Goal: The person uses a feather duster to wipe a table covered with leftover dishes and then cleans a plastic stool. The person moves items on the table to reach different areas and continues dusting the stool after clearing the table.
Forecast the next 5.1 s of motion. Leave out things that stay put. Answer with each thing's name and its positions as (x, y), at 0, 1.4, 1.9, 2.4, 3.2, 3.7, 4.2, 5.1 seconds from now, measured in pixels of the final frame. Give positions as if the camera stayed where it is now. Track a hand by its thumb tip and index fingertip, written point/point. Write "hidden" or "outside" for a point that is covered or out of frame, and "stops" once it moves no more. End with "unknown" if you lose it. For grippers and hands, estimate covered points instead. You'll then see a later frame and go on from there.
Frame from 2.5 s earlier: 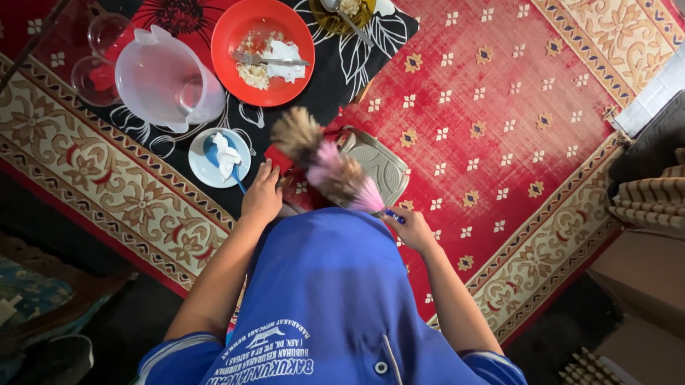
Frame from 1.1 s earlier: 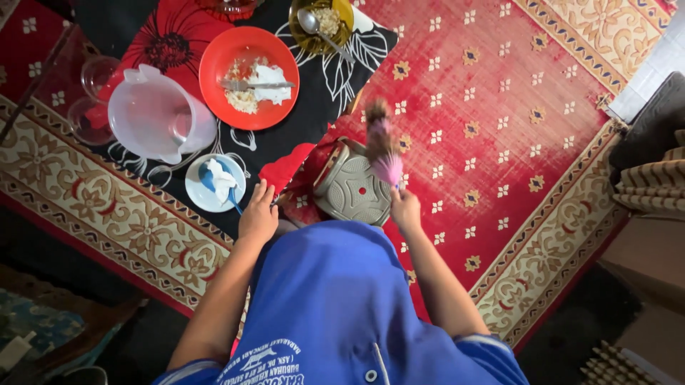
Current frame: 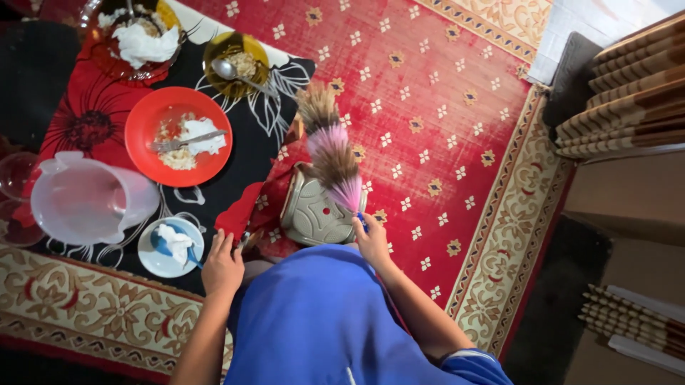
pink and brown feather duster: (334, 155) (288, 181) (272, 213) (275, 223) (272, 217) (274, 209) (270, 216) (264, 223)
right hand: (354, 217)/(354, 214) (342, 235)/(345, 225) (335, 243)/(338, 232) (338, 248)/(338, 238) (335, 247)/(335, 238) stops

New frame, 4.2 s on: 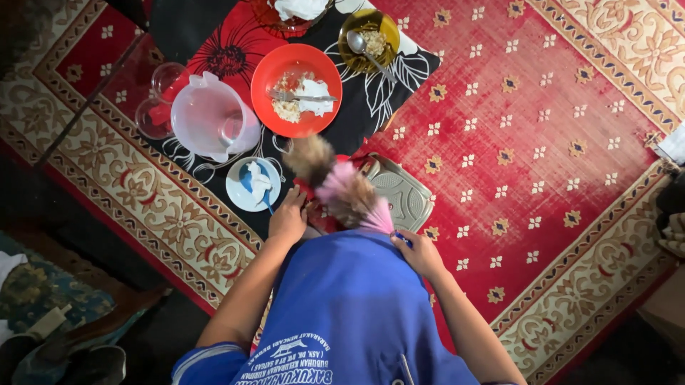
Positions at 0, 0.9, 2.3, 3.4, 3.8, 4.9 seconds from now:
pink and brown feather duster: (345, 189) (336, 193) (427, 262) outside outside outside
gray plastic stool: (394, 196) (394, 196) (394, 196) outside outside outside
left hand: (304, 211)/(305, 194) (306, 212)/(307, 197) (366, 242)/(350, 238) outside outside outside
right hand: (393, 239)/(393, 234) (391, 237)/(391, 231) (445, 335)/(448, 332) outside outside outside

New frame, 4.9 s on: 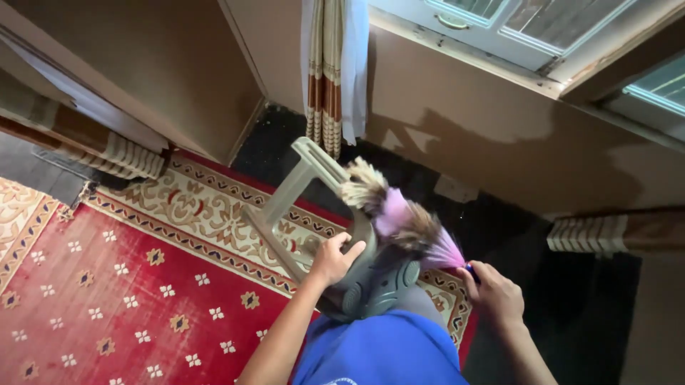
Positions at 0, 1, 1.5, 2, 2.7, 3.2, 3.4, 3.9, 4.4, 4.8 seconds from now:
pink and brown feather duster: (405, 219) (381, 159) (353, 146) (313, 129) (389, 166) (430, 202) (431, 178) (439, 147) (420, 173) (409, 153)
gray plastic stool: (337, 233) (375, 178) (346, 170) (344, 149) (391, 181) (408, 195) (418, 208) (436, 207) (445, 206) (442, 221)
left hand: (362, 243)/(350, 250) (382, 186)/(367, 199) (361, 184)/(358, 200) (386, 180)/(380, 204) (369, 200)/(366, 210) (370, 243)/(373, 243) (385, 258)/(389, 262) (409, 254)/(412, 249) (412, 258)/(413, 262) (411, 262)/(409, 252)
right hand: (460, 273)/(471, 264) (447, 149)/(445, 141) (420, 135)/(421, 124) (382, 114)/(383, 104) (463, 147)/(459, 140) (498, 193)/(503, 190) (506, 192)/(513, 190) (504, 164)/(512, 160) (485, 154)/(485, 148) (476, 153)/(476, 147)

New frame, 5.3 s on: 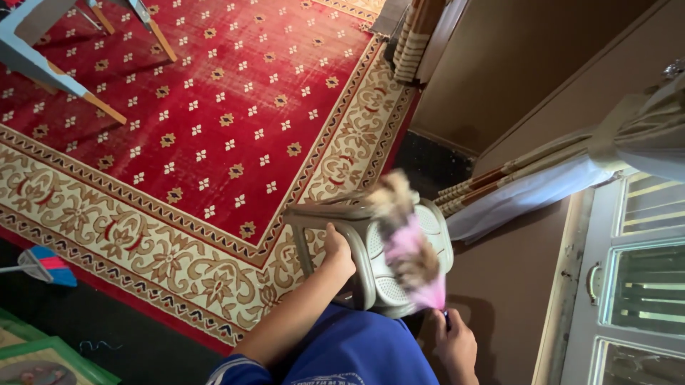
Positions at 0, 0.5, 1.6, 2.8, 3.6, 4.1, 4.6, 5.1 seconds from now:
pink and brown feather duster: (410, 245) (429, 245) (417, 247) (390, 239) (381, 237) (385, 237) (403, 234) (397, 238)
right hand: (436, 314)/(442, 321) (438, 320)/(443, 329) (435, 319)/(440, 328) (429, 311)/(442, 308) (423, 303)/(433, 305) (424, 303)/(431, 306) (434, 301)/(439, 309) (433, 304)/(436, 311)

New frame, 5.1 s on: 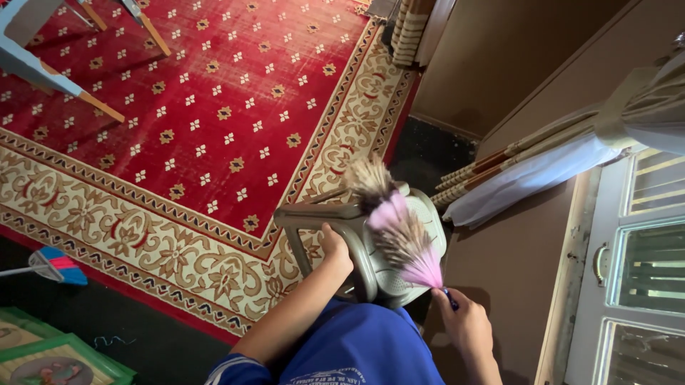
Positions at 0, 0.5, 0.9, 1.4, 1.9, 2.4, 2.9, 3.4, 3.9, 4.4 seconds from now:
pink and brown feather duster: (398, 226) (416, 219) (404, 222) (405, 218) (391, 213) (379, 210) (376, 212) (387, 204) (361, 217) (370, 207)
gray plastic stool: (362, 245) (361, 242) (361, 241) (359, 242) (350, 236) (343, 236) (345, 236) (345, 235) (342, 234) (335, 234)
left hand: (323, 226)/(328, 233) (323, 225)/(324, 235) (322, 224)/(332, 235) (320, 225)/(330, 236) (309, 228)/(324, 238) (301, 233)/(315, 234) (302, 230)/(318, 233) (303, 229)/(317, 230) (297, 229)/(315, 234) (292, 232)/(311, 231)
right hand: (436, 290)/(440, 297) (442, 284)/(447, 309) (439, 285)/(441, 298) (437, 282)/(441, 296) (431, 272)/(435, 286) (424, 266)/(430, 269) (424, 267)/(430, 271) (427, 264)/(432, 268) (416, 267)/(421, 268) (415, 265)/(421, 262)

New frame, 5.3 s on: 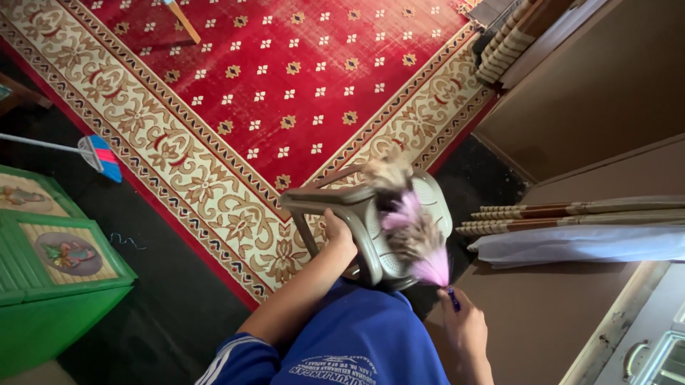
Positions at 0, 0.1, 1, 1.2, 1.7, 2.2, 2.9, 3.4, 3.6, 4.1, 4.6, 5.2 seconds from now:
pink and brown feather duster: (411, 222) (427, 216) (422, 218) (409, 221) (428, 219) (421, 218) (422, 216) (411, 220) (423, 217) (411, 220) (406, 218) (465, 223)
gray plastic stool: (367, 226) (367, 226) (365, 225) (364, 226) (363, 224) (362, 223) (361, 221) (359, 222) (358, 223) (359, 224) (360, 216) (388, 200)
left hand: (328, 210)/(344, 214) (328, 210)/(344, 213) (327, 210)/(346, 216) (326, 209)/(339, 219) (325, 211)/(339, 217) (323, 211)/(335, 219) (322, 210)/(333, 219) (320, 212)/(327, 223) (319, 212)/(326, 224) (319, 212)/(330, 220) (316, 208)/(332, 209) (325, 194)/(331, 207)
right hand: (441, 292)/(443, 300) (444, 291)/(444, 297) (443, 293)/(443, 299) (439, 294)/(439, 297) (444, 291)/(444, 298) (444, 290)/(443, 299) (442, 288)/(444, 292) (439, 290)/(439, 295) (441, 289)/(442, 296) (437, 292)/(438, 298) (430, 295)/(430, 295) (445, 288)/(435, 298)

